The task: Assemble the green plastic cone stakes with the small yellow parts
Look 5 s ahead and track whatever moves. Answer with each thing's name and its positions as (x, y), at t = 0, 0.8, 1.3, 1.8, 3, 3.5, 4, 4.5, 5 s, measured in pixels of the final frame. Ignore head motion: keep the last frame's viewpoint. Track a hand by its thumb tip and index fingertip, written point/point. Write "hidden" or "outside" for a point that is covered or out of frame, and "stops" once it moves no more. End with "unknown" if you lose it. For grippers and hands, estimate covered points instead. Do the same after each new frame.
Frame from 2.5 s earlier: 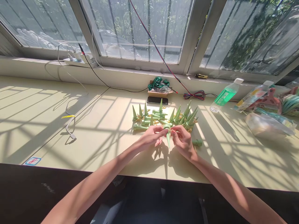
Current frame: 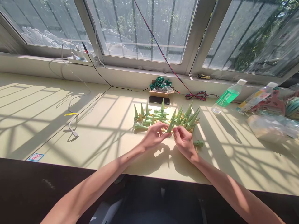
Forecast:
green plastic cone stake: (171, 128) (169, 132) (170, 136) (169, 129) (170, 131) (169, 131) (169, 135) (169, 133) (168, 131)
left hand: (173, 133)/(172, 130) (170, 129)/(169, 138) (172, 136)/(168, 130) (171, 133)/(168, 126) (171, 139)/(171, 132) (167, 125)/(165, 142) (170, 131)/(165, 138) (172, 134)/(168, 128) (166, 124)/(168, 142)

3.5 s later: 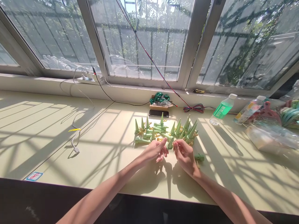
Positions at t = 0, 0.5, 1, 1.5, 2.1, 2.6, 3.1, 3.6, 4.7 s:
left hand: (168, 138)/(167, 156) (171, 144)/(167, 152) (173, 148)/(169, 141) (166, 137)/(169, 156) (173, 146)/(169, 149) (174, 150)/(173, 147) (170, 146)/(167, 143) (170, 140)/(169, 150) (172, 146)/(170, 140)

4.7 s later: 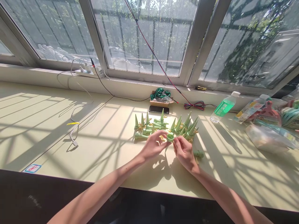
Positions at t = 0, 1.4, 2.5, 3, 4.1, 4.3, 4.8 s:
green plastic cone stake: (170, 139) (170, 139) (169, 143) (170, 144) (167, 145) (168, 142) (169, 139)
left hand: (172, 142)/(169, 137) (172, 145)/(170, 141) (170, 136)/(167, 148) (172, 146)/(172, 141) (169, 138)/(168, 146) (172, 141)/(168, 143) (172, 146)/(170, 140)

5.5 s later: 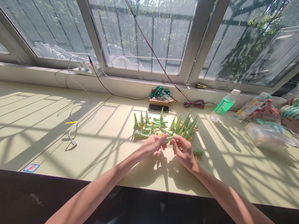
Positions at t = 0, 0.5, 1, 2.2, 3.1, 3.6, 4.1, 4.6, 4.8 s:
green plastic cone stake: (168, 140) (169, 146) (169, 139) (168, 138) (170, 140) (169, 146) (170, 139) (168, 142) (168, 143)
left hand: (168, 134)/(166, 149) (173, 144)/(169, 139) (172, 143)/(170, 137) (172, 144)/(169, 139) (169, 135)/(167, 150) (172, 143)/(167, 139) (171, 144)/(171, 136) (168, 134)/(168, 149) (169, 138)/(168, 145)

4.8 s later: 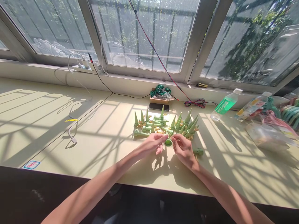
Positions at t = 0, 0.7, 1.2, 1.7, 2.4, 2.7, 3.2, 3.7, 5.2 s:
green plastic cone stake: (168, 142) (170, 136) (169, 139) (169, 143) (170, 137) (170, 137) (168, 140) (168, 138) (168, 143)
left hand: (170, 137)/(168, 144) (171, 140)/(170, 137) (169, 134)/(166, 149) (172, 141)/(167, 141) (172, 138)/(167, 146) (167, 130)/(166, 147) (169, 134)/(170, 144) (172, 145)/(170, 143) (170, 137)/(165, 146)

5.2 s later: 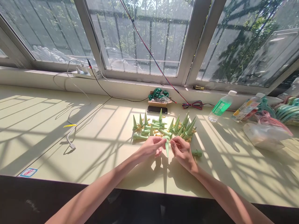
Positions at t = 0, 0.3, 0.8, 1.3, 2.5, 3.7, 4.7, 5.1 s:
left hand: (168, 140)/(164, 149) (171, 145)/(167, 143) (170, 147)/(171, 142) (170, 144)/(167, 140) (171, 149)/(172, 145) (172, 147)/(168, 146) (167, 136)/(170, 151) (173, 147)/(168, 150)

